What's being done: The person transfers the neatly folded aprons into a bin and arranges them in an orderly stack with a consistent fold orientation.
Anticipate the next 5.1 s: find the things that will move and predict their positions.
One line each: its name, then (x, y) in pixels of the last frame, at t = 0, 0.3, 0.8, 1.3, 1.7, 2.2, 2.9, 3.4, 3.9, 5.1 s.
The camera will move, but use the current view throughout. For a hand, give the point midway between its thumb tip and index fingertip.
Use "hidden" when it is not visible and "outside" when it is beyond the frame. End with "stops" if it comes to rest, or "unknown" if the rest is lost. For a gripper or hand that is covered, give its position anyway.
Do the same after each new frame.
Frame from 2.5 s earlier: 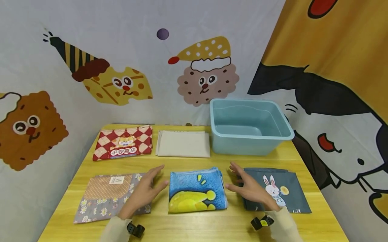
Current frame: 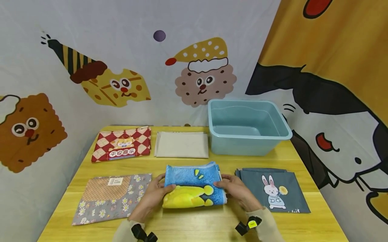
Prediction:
blue and yellow folded apron: (194, 186) (194, 183) (195, 180) (200, 173) (208, 165) (216, 155) (232, 134) (239, 122) (244, 119) (238, 134)
left hand: (172, 179) (172, 177) (173, 172) (180, 169) (180, 158) (190, 148) (208, 126) (214, 113) (220, 108) (230, 103)
right hand: (217, 180) (217, 179) (219, 176) (226, 167) (233, 158) (243, 148) (260, 128) (266, 117) (270, 111) (271, 111)

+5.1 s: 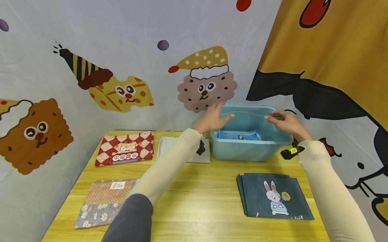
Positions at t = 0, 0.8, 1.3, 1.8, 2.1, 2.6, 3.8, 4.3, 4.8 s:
dark teal folded apron with rabbit print: (274, 196) (274, 196) (274, 196) (274, 196) (274, 196) (274, 196) (271, 197) (268, 195) (261, 193)
left hand: (231, 108) (229, 124) (226, 137) (229, 151) (233, 162) (244, 187) unknown
right hand: (270, 115) (264, 123) (268, 133) unknown

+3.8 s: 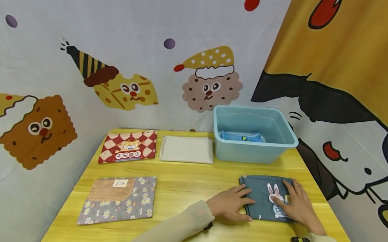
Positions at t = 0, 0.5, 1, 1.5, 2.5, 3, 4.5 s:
dark teal folded apron with rabbit print: (275, 199) (272, 197) (265, 195) (255, 193) (235, 191) (223, 191) (215, 191)
right hand: (282, 190) (277, 189) (271, 188) (261, 188) (241, 187) (230, 186) (240, 184)

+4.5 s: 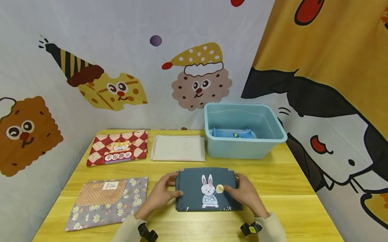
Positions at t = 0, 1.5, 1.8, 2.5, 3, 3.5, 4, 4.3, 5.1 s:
dark teal folded apron with rabbit print: (207, 190) (206, 189) (206, 184) (210, 173) (218, 160) (228, 148) (238, 138) (241, 132) (246, 123)
left hand: (181, 184) (182, 182) (180, 177) (181, 162) (187, 150) (197, 138) (206, 126) (210, 120) (216, 110)
right hand: (232, 181) (230, 185) (233, 179) (242, 168) (251, 157) (261, 143) (268, 133) (270, 126) (273, 116)

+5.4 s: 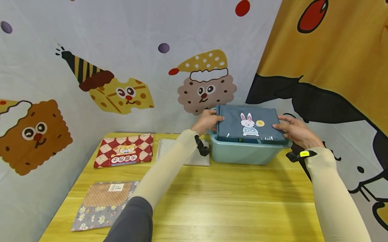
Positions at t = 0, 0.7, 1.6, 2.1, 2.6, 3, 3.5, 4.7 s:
dark teal folded apron with rabbit print: (249, 124) (238, 138) stops
left hand: (223, 115) (215, 109) (208, 125) (194, 130) unknown
right hand: (277, 120) (277, 123) (257, 130) (245, 136) (232, 141) (215, 146) (197, 152) (151, 187)

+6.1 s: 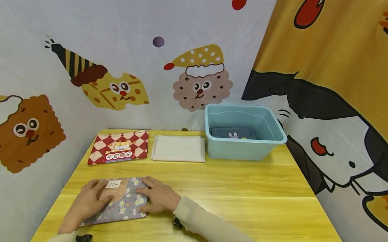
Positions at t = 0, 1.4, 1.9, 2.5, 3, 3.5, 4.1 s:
gray floral folded apron: (116, 200) (139, 193) (150, 191) (161, 191) (169, 190) (179, 189) (190, 190)
left hand: (111, 190) (135, 181) (145, 181) (156, 180) (165, 180) (174, 180) (183, 181)
right hand: (136, 201) (160, 194) (170, 194) (182, 193) (191, 192) (200, 192) (210, 192)

